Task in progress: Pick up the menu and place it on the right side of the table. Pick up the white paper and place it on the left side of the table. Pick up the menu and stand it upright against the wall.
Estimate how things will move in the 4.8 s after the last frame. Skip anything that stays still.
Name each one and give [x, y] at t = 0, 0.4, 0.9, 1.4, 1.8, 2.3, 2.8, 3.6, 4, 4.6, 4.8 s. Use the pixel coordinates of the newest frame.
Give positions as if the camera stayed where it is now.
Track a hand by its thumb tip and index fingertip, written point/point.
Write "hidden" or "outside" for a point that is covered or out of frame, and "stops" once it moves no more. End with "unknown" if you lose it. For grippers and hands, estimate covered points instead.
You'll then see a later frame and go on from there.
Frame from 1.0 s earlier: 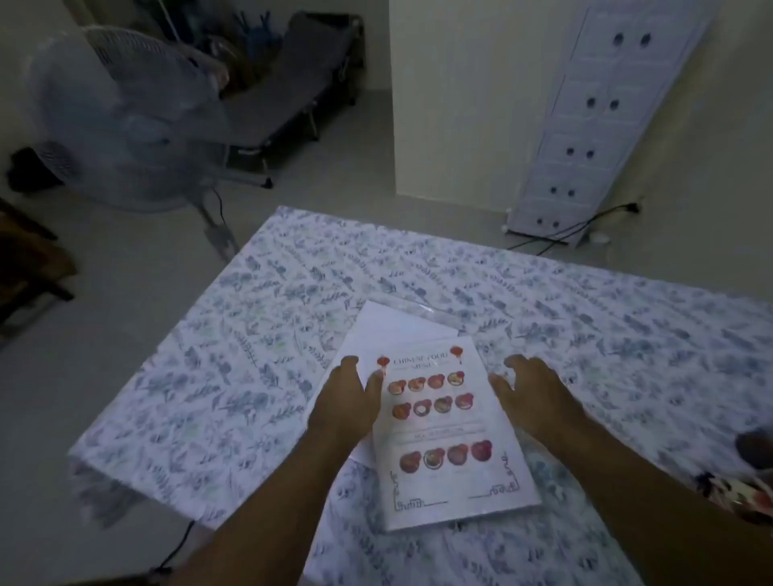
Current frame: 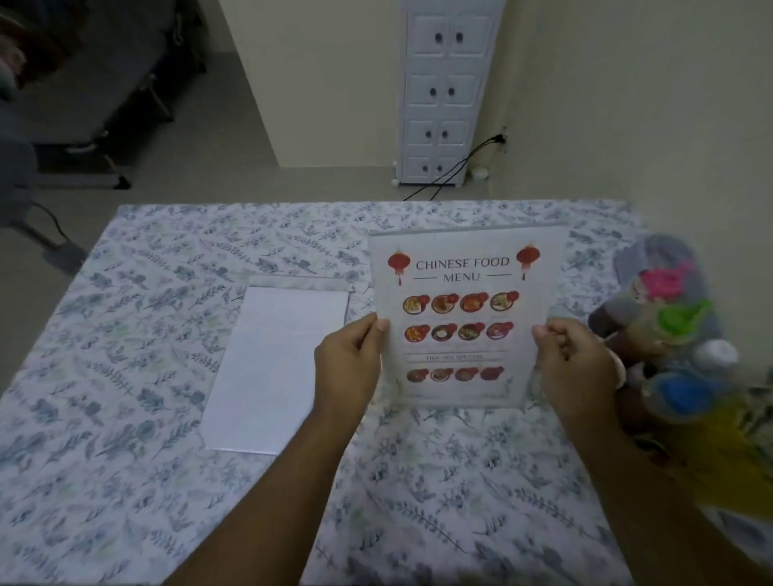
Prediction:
Thai menu with white back in clear stand: [278, 365] [278, 365] [278, 365] [278, 365] [265, 367] [233, 387] [199, 331] [198, 338] [195, 346] stops
left hand: [381, 323]/[393, 320] [392, 339]/[405, 336] [359, 373]/[343, 339] [233, 380]/[204, 354] [224, 377]/[221, 376] [159, 389]/[178, 381] [116, 325]/[128, 324] [104, 340]/[123, 325] [195, 430]/[177, 382] [391, 353]/[371, 314] [400, 325]/[407, 324]
right hand: [542, 328]/[542, 332] [534, 348]/[544, 343] [438, 419]/[452, 374] [312, 396]/[345, 366] [302, 381]/[320, 379] [314, 383]/[307, 364] [280, 333]/[271, 330] [270, 341]/[277, 335] [329, 439]/[361, 374] [502, 364]/[539, 340] [544, 333]/[556, 321]

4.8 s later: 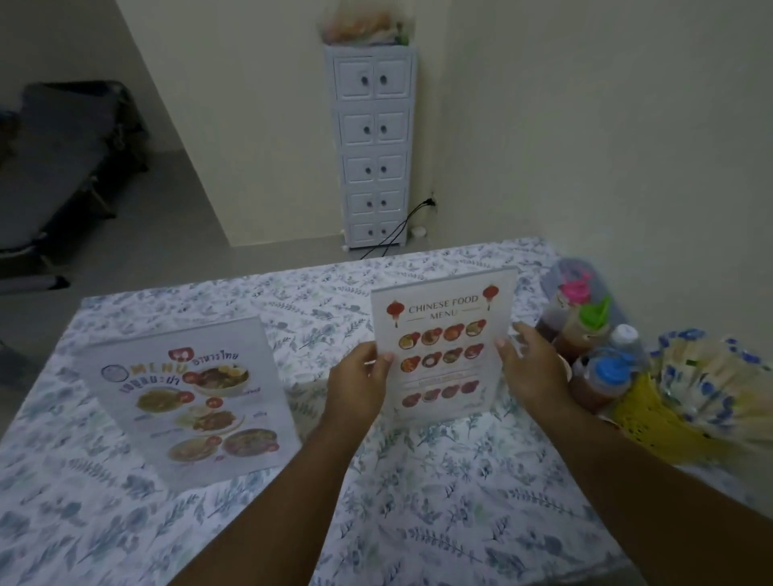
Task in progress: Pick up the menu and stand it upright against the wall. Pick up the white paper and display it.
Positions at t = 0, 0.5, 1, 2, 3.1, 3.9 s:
Chinese food menu in clear stand: [442, 350] [478, 202] [517, 203] [521, 207] hidden hidden
Thai menu with white back in clear stand: [203, 407] [203, 407] [203, 407] [203, 407] [117, 306] [82, 266]
left hand: [387, 352]/[391, 352] [436, 200]/[448, 203] [473, 205]/[482, 205] [391, 340]/[358, 305] [27, 304]/[47, 300] [16, 267]/[34, 269]
right hand: [500, 338]/[507, 329] [527, 185]/[526, 190] [553, 202]/[550, 208] [420, 333]/[433, 295] [179, 297]/[177, 301] [136, 260]/[141, 258]

